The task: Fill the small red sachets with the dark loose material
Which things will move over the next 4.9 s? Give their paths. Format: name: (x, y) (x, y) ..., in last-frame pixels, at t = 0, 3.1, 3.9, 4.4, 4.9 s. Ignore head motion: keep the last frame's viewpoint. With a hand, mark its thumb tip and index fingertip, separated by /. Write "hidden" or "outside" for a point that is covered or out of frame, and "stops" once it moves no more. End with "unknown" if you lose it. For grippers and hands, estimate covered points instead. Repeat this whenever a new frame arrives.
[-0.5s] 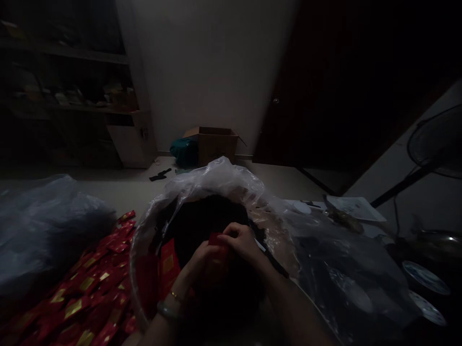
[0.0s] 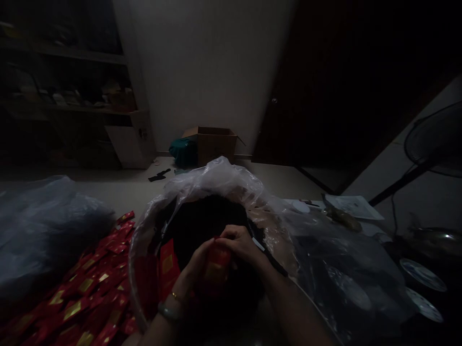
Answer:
black handheld heat sealer: (266, 252) (237, 235) (233, 236) (240, 228) (238, 229)
left hand: (215, 238)/(226, 253) (209, 232)/(232, 249) (209, 231)/(228, 252) (212, 230)/(228, 247) (225, 238)/(223, 241)
right hand: (214, 239)/(218, 244) (230, 238)/(226, 230) (227, 239)/(224, 235) (232, 228)/(230, 222) (224, 239)/(223, 223)

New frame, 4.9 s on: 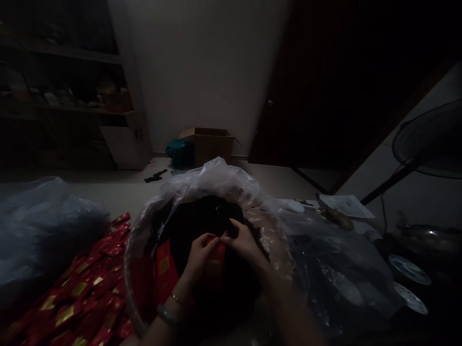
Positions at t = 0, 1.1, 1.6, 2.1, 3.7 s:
red sachet with gold label: (214, 264) (119, 224) hidden hidden hidden
red sachet with gold label: (165, 266) hidden hidden (195, 250) (217, 250)
black handheld heat sealer: (235, 229) (256, 219) (259, 237) (258, 238) (257, 241)
left hand: (221, 238)/(220, 241) (160, 213)/(167, 206) unknown
right hand: (220, 238)/(220, 223) (244, 216)/(246, 218) (258, 240)/(255, 231) (248, 230)/(246, 220) (217, 249)/(218, 253)

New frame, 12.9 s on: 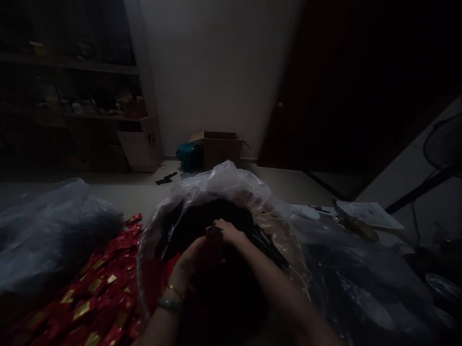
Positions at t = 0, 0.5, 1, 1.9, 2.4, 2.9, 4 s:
red sachet with gold label: (211, 247) (210, 248) (210, 251) (218, 243) (219, 241) (216, 244) (224, 265)
left hand: (209, 236)/(216, 238) (209, 232)/(219, 235) (207, 232)/(219, 236) (212, 229)/(226, 244) (216, 230)/(223, 235) (211, 231)/(224, 239) (225, 239)/(224, 242)
right hand: (211, 239)/(209, 234) (225, 218)/(220, 214) (228, 215)/(220, 206) (224, 223)/(226, 230) (222, 234)/(221, 227) (221, 235)/(220, 232) (228, 239)/(227, 237)

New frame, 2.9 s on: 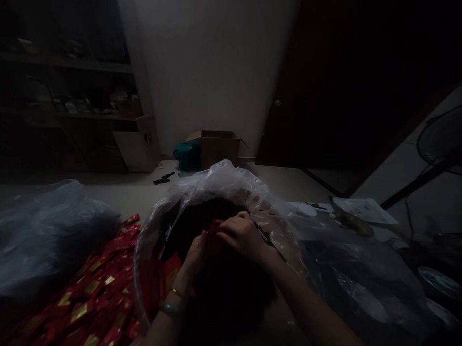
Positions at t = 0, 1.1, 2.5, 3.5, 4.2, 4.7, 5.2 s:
red sachet with gold label: (213, 243) (221, 263) (218, 252) (222, 265) (221, 255) (221, 256) (223, 262)
black handheld heat sealer: (269, 244) (269, 244) (269, 244) (269, 244) (264, 242) (262, 240) (249, 239)
left hand: (208, 230)/(221, 238) (222, 237)/(221, 241) (232, 254)/(231, 253) (227, 244)/(226, 245) (230, 249)/(230, 240) (231, 253)/(232, 241) (236, 260)/(236, 256)
right hand: (218, 234)/(217, 231) (225, 237)/(224, 236) (221, 245)/(218, 240) (226, 240)/(226, 242) (258, 242)/(255, 229) (259, 244)/(258, 238) (247, 248)/(243, 230)

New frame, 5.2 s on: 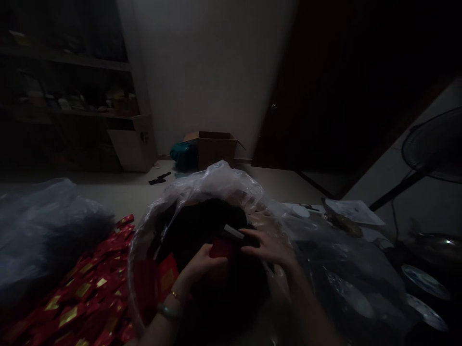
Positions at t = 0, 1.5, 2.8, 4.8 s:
black handheld heat sealer: (244, 239) (233, 242) (231, 242) hidden
left hand: (231, 260)/(231, 256) (228, 262)/(229, 257) (219, 242)/(219, 240) unknown
right hand: (243, 248)/(238, 231) (229, 248)/(225, 240) (227, 247)/(223, 241) (225, 247)/(217, 241)

